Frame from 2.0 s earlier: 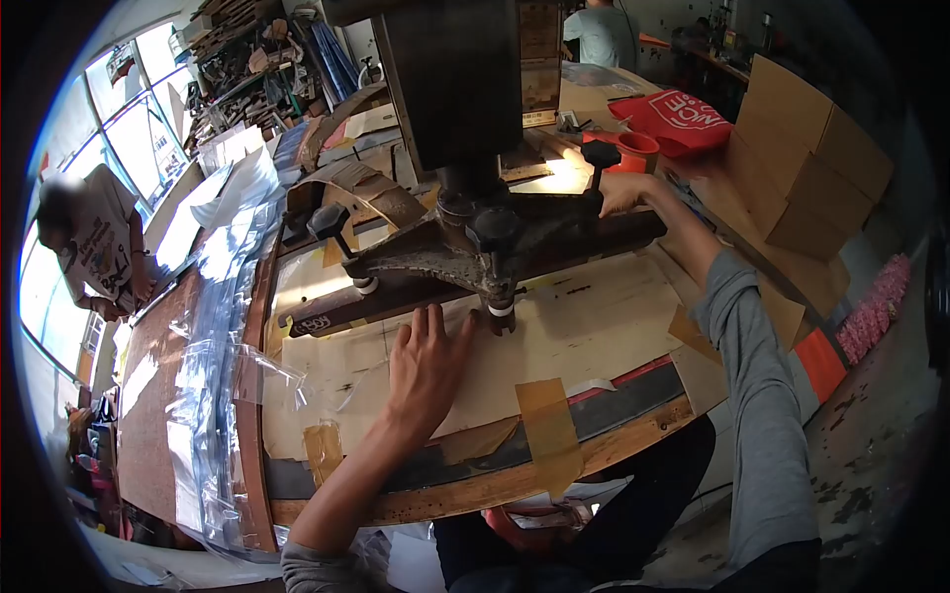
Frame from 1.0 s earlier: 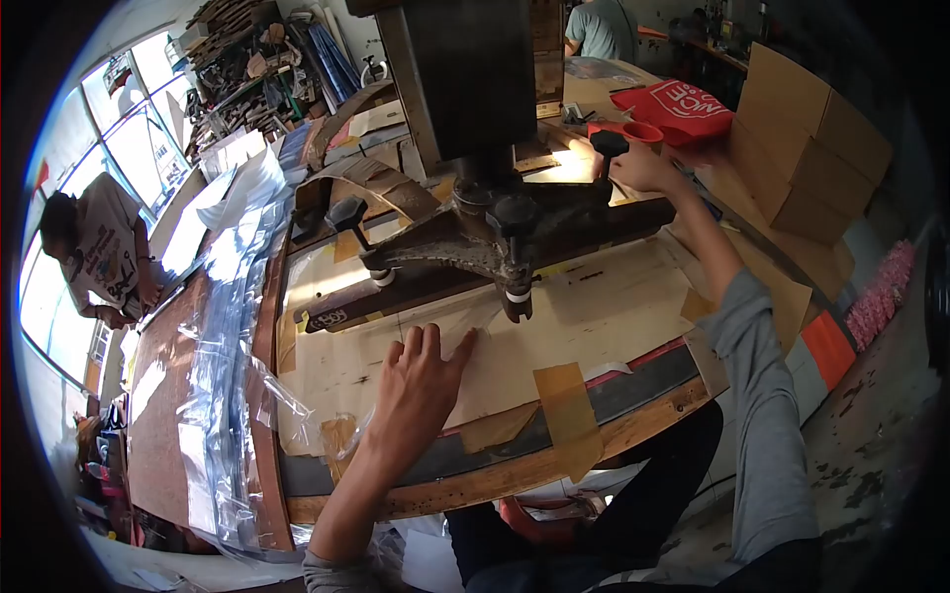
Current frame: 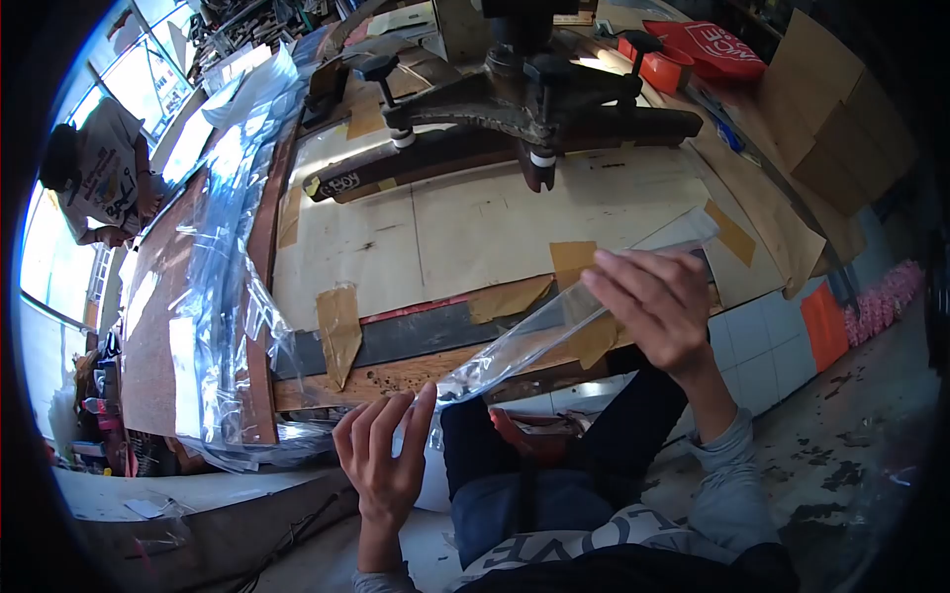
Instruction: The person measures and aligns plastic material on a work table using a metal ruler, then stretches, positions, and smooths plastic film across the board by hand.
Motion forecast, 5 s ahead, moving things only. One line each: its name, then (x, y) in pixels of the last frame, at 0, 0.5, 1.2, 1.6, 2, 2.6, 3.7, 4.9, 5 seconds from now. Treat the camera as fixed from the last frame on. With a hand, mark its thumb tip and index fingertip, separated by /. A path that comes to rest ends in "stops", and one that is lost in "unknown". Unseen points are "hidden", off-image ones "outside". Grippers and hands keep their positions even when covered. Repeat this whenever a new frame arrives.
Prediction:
clear plastic strip: (512, 350) (529, 354) (523, 358) (537, 352) (541, 352) (563, 353) (531, 355) (527, 359) (536, 353)
long metal ruler: (772, 175) (772, 175) (772, 175) (772, 175) (772, 175) (772, 175) (782, 181) (835, 208) (841, 208)
blue utility knife: (729, 135) (729, 135) (729, 135) (729, 135) (729, 135) (729, 135) (729, 135) (795, 165) (795, 154)
left hand: (411, 414)/(427, 389) (464, 388)/(477, 375) (583, 382)/(592, 357) (587, 379)/(609, 344) (587, 375)/(609, 347) (577, 377)/(618, 347) (579, 380)/(619, 346) (650, 367)/(668, 322) (648, 367)/(667, 323)
right hand: (609, 297)/(594, 276) (694, 312)/(697, 320) (702, 341)/(669, 324) (697, 349)/(671, 325) (638, 358)/(626, 338) (707, 351)/(691, 324) (767, 184)/(771, 174) (855, 243)/(861, 226) (851, 234)/(858, 216)

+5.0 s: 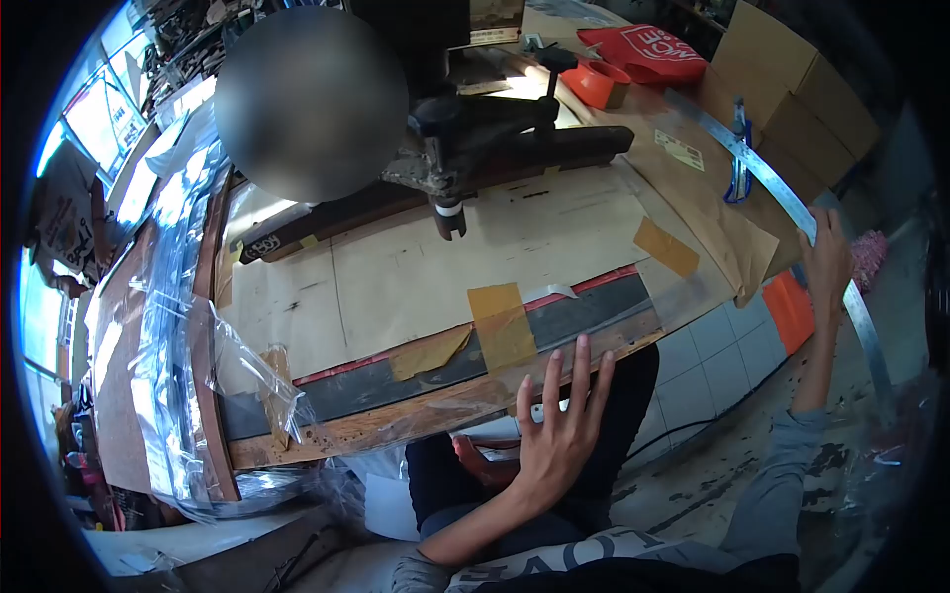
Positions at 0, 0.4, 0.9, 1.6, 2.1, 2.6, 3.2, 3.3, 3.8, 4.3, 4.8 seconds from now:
clear plastic strip: (468, 400) (466, 400) (473, 398) (424, 369) (409, 385) (418, 365) (434, 354) (436, 351) (438, 346) stops
long metal ruler: (794, 208) (746, 179) (760, 251) (591, 369) (576, 368) (574, 381) (572, 385) (573, 385) (583, 380) (597, 354) (600, 375)
blue utility knife: (739, 156) (655, 134) (656, 119) stops
left hand: (588, 402)/(602, 358) (582, 402)/(601, 358) (589, 411)/(599, 360) (552, 400)/(491, 329) (557, 404)/(487, 330) (571, 413)/(497, 316) (568, 398)/(496, 318) (566, 392)/(495, 316) (547, 369)/(510, 310) (533, 368)/(512, 312) (528, 360)/(510, 316)
right hand: (807, 232)/(814, 211) (759, 206)/(752, 205) (740, 365)/(740, 366) (665, 474)/(666, 444) (675, 479)/(672, 447) (671, 487)/(670, 461) (673, 484)/(671, 459) (674, 484)/(670, 458) (682, 480)/(681, 455) (699, 460)/(694, 432) (704, 486)/(704, 455)

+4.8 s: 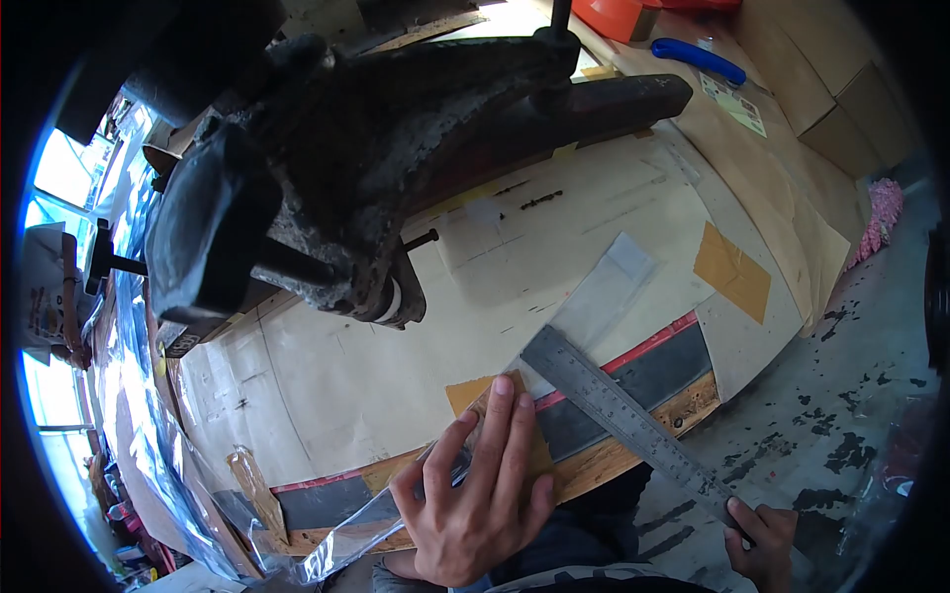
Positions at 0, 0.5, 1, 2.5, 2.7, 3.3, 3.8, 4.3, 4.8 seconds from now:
clear plastic strip: (423, 464) (427, 466) (433, 461) (427, 463) (430, 460) (390, 499) (398, 497) (405, 494) (410, 489)
long metal ruler: (631, 425) (630, 431) (662, 397) (679, 368) (679, 368) (702, 350) (584, 471) (583, 478) (576, 482)
left hand: (540, 469)/(514, 406) (530, 471)/(521, 407) (531, 468)/(529, 399) (527, 473)/(519, 405) (529, 465)/(528, 398) (484, 540)/(400, 486) (479, 521)/(403, 478) (479, 524)/(406, 476) (482, 522)/(424, 470)
right hand: (729, 536)/(735, 507) (731, 537)/(739, 508) (754, 510)/(764, 478) (767, 485)/(775, 449) (767, 485)/(774, 447) (765, 488)/(773, 448) (662, 589)/(664, 568) (654, 588)/(660, 566) (651, 588)/(657, 563)

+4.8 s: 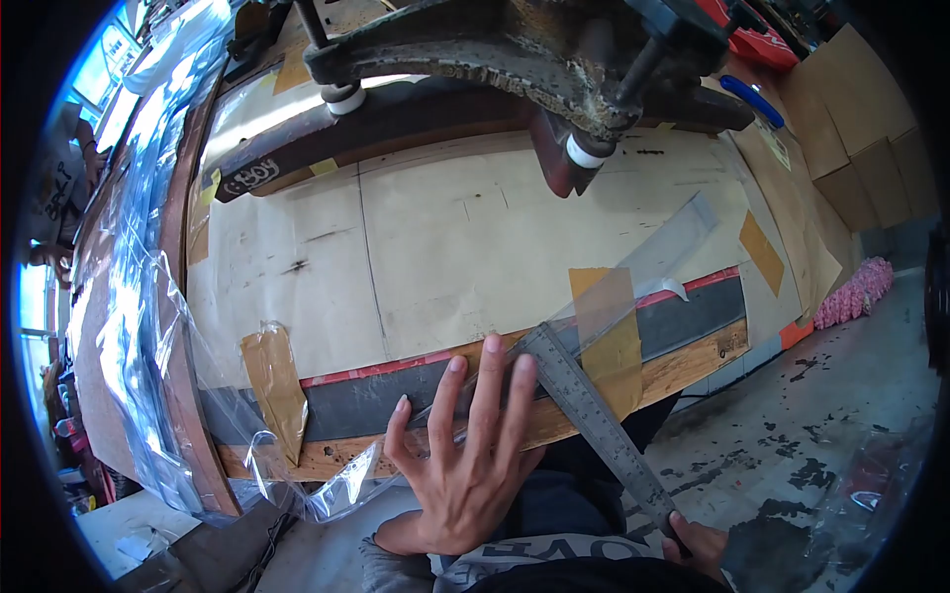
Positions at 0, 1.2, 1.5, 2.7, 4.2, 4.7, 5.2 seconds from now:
clear plastic strip: (475, 397) (431, 409) (438, 405) (418, 427) (405, 424) (382, 555) (367, 588)
long metal ruler: (601, 430) (591, 414) (589, 412) (579, 426) (573, 455) (872, 262) (782, 93)
left hand: (537, 446)/(514, 366) (536, 449)/(520, 450) (506, 458)/(467, 433) (436, 486)/(415, 453) (438, 480)/(410, 450) (375, 548)/(360, 563) outside
right hand: (665, 543)/(678, 512) (670, 537)/(679, 505) (670, 539)/(679, 506) (664, 544)/(670, 516) (666, 547)/(668, 522) (838, 364)/(848, 343) (799, 140)/(809, 119)

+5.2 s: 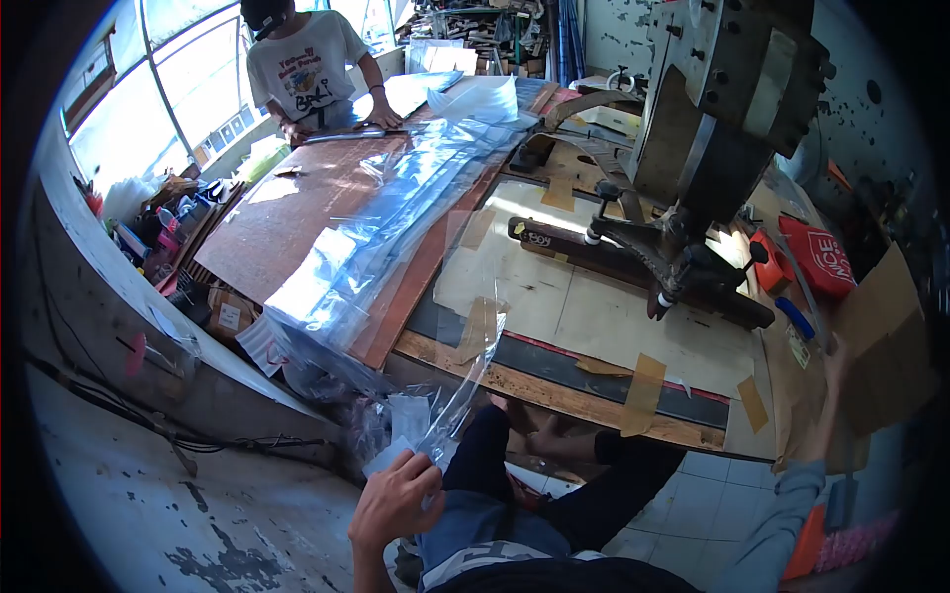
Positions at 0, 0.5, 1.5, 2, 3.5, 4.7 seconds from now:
clear plastic strip: (442, 445) (534, 483) (571, 495) (537, 465) (550, 303) (565, 307)
long metal ruler: (815, 311) (800, 309) (813, 382) stops
left hand: (442, 493)/(431, 488) (527, 510)/(525, 497) (526, 498)/(502, 479) (457, 449)/(478, 436) (279, 251)/(281, 235) (517, 307)/(518, 287)
right hand: (823, 350)/(835, 334) (791, 340)/(799, 313) (677, 511)/(692, 492) (754, 494)/(764, 481) (749, 365)/(752, 347) (710, 372)/(720, 354)

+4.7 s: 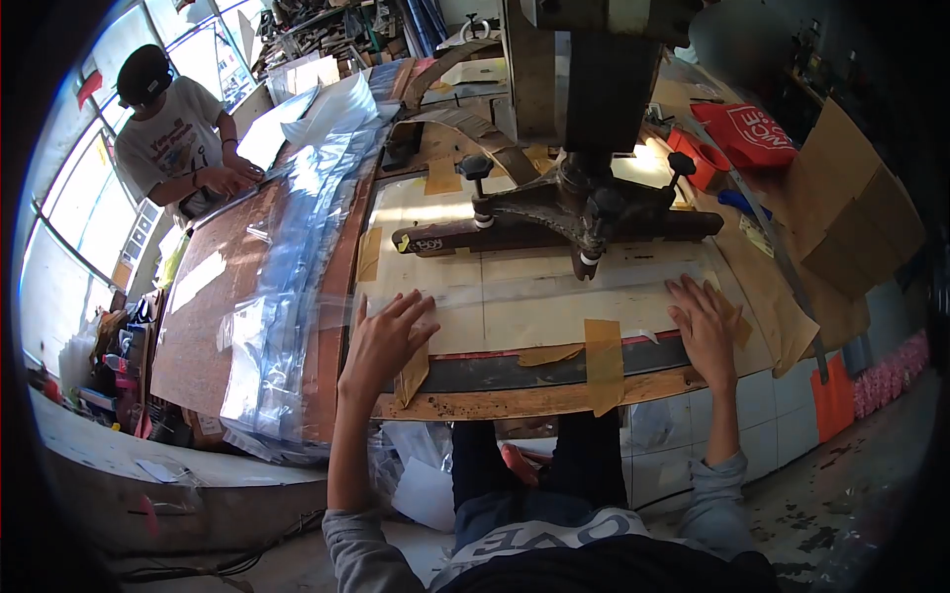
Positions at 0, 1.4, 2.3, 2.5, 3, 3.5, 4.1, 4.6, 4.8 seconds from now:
clear plastic strip: (482, 307) (496, 263) (470, 262) (471, 261) (489, 257) stops
left hand: (433, 328)/(427, 306) (408, 296)/(411, 271) (404, 291)/(410, 271) (404, 288)/(410, 267) (403, 289)/(410, 270) (402, 290)/(407, 275) (406, 288)/(413, 266) (404, 288)/(405, 266) (402, 287)/(405, 263)
right hand: (670, 311)/(674, 284) (679, 272)/(694, 256) (683, 272)/(695, 254) (684, 270)/(696, 254) (686, 266)/(697, 248) (684, 270)/(688, 250) (688, 265)/(705, 251) stops

